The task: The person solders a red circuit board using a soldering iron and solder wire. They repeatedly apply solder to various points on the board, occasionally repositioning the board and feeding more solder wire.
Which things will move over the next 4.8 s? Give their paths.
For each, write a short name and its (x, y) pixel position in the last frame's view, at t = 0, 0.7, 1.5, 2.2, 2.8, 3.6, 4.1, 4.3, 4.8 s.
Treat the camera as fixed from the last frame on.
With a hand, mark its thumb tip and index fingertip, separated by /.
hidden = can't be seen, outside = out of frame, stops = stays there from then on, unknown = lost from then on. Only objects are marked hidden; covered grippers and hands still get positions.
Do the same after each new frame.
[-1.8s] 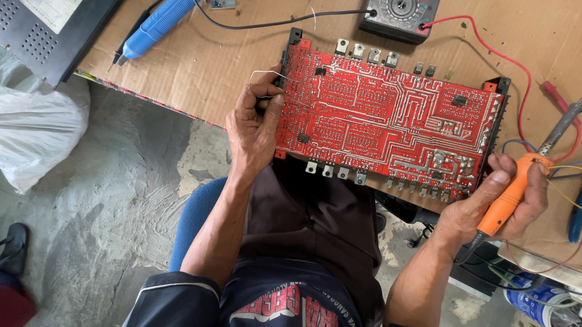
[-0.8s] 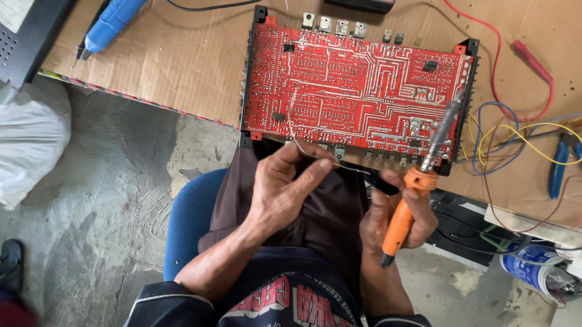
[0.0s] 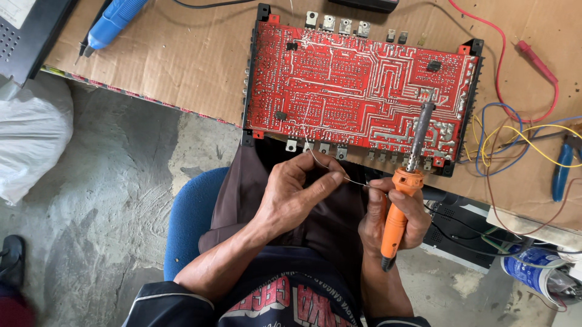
orange soldering iron: (406, 182) (446, 181) (475, 163) (437, 163) (433, 182) (436, 153) (434, 144) (423, 153) (391, 174)
thin silver solder wire: (317, 161) (252, 136) (262, 137) (259, 140) (277, 147) (284, 122) (276, 120) (277, 120) (284, 125)
left hand: (340, 176)/(340, 169) (289, 140)/(288, 138) (299, 143)/(295, 144) (296, 144)/(292, 146) (310, 149)/(308, 151) (314, 118)/(310, 120) (310, 120)/(309, 123) (309, 122)/(307, 125) (312, 125)/(308, 130)
right hand: (374, 189)/(394, 193) (429, 198)/(443, 192) (453, 180)/(470, 168) (425, 178)/(456, 171) (447, 190)/(449, 178) (454, 154)/(454, 149) (449, 145)/(449, 142) (433, 159)/(441, 152) (387, 178)/(406, 173)

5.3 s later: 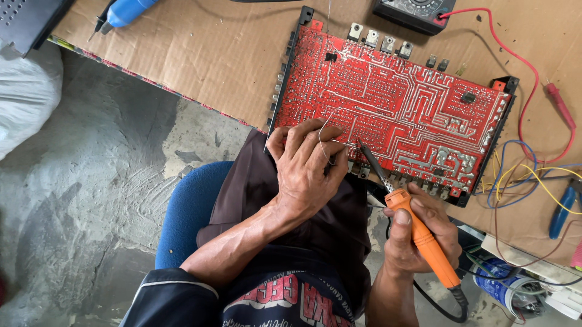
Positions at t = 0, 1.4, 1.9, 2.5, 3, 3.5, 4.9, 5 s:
red circuit board: (389, 108) (389, 108) (389, 108) (394, 115) (400, 117) (407, 123) (405, 119) (406, 119)
orange soldering iron: (403, 206) (399, 205) (511, 180) (532, 156) (550, 175) (568, 191) (558, 177) (560, 177)
thin silver solder wire: (322, 142) (319, 141) (244, 85) (300, 22) (281, 21) (280, 11) stops
left hand: (343, 143)/(341, 149) (344, 143)/(340, 149) (290, 97)/(289, 97) (322, 44)/(322, 40) (311, 37)/(307, 30) (312, 37)/(308, 33) (308, 27)/(305, 23) (309, 28)/(306, 23)
right hand: (406, 213)/(419, 210) (401, 210)/(412, 208) (486, 184)/(512, 178) (485, 167)/(527, 151) (488, 179)/(540, 173) (498, 191)/(560, 191) (489, 185)/(554, 175) (489, 184)/(554, 175)

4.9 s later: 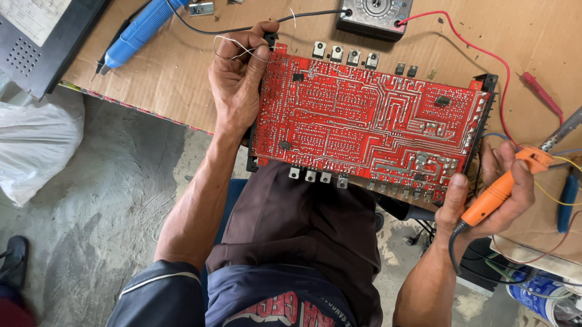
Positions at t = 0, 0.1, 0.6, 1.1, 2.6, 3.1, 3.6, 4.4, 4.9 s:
orange soldering iron: (525, 165) (527, 165) (523, 154) (425, 193) (385, 176) (384, 168) (395, 161) (361, 155) (358, 153)
thin silver solder wire: (234, 42) (235, 41) (249, 53) (262, 141) (291, 163) (286, 159) (206, 91) (241, 90) (242, 91)
left hand: (264, 50)/(262, 47) (265, 50)/(262, 47) (273, 50)/(273, 46) (298, 152)/(293, 152) (340, 188)/(338, 183) (335, 180)/(332, 175) (280, 103)/(276, 101) (281, 91)/(278, 94) (282, 91)/(279, 95)
right hand: (461, 180)/(521, 164) (461, 179)/(520, 164) (462, 169)/(516, 152) (416, 198)/(407, 177) (366, 188)/(376, 190) (366, 178)/(377, 184) (384, 183)/(402, 167) (363, 160)/(372, 152) (359, 159)/(369, 152)

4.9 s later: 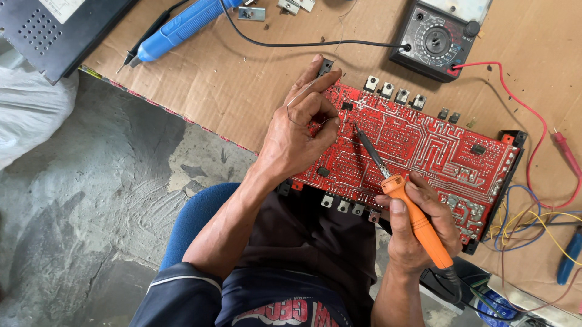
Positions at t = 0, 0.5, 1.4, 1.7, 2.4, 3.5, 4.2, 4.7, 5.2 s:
orange soldering iron: (398, 193) (397, 191) (395, 191) (393, 193) (394, 193) (423, 189) (427, 200) (471, 207) (476, 208)
thin silver solder wire: (290, 114) (289, 115) (286, 115) (287, 115) (284, 116) (283, 120) (324, 160) (308, 150) (309, 120)
left hand: (332, 120)/(329, 124) (331, 119)/(329, 124) (331, 118)/(329, 124) (332, 118)/(330, 124) (331, 118)/(331, 123) (333, 120)/(334, 117) (381, 206)/(384, 194) (367, 176)/(371, 173) (353, 127)/(353, 124)
right hand: (399, 199)/(410, 194) (398, 199)/(409, 193) (396, 198)/(405, 192) (390, 200)/(402, 192) (394, 201)/(405, 194) (406, 206)/(431, 194) (396, 207)/(417, 202) (445, 219)/(462, 210) (460, 220)/(489, 215)

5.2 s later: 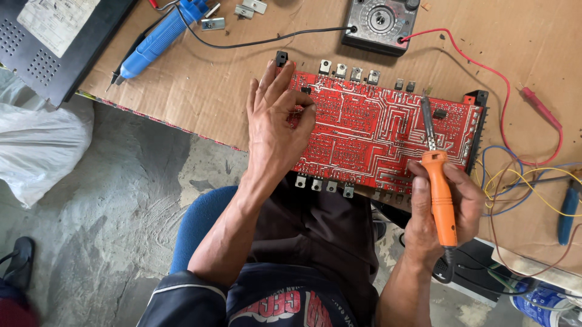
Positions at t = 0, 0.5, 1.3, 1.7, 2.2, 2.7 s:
red circuit board: (367, 133) (367, 133) (369, 137) (379, 146) (375, 140) (382, 133)
orange soldering iron: (436, 167) (478, 167) (501, 172) (508, 188) (508, 199) (479, 183)
thin silver solder wire: (271, 107) (271, 99) (247, 80) (238, 85) (233, 101) (219, 114)
left hand: (313, 109)/(312, 106) (311, 99)/(311, 95) (297, 68)/(298, 65) (299, 76)/(299, 73) (273, 89)/(271, 82) (278, 107)/(277, 102)
right hand: (423, 181)/(449, 172) (465, 179)/(492, 173) (479, 184)/(511, 177) (485, 201)/(515, 197) (475, 206)/(508, 202) (455, 195)/(477, 187)

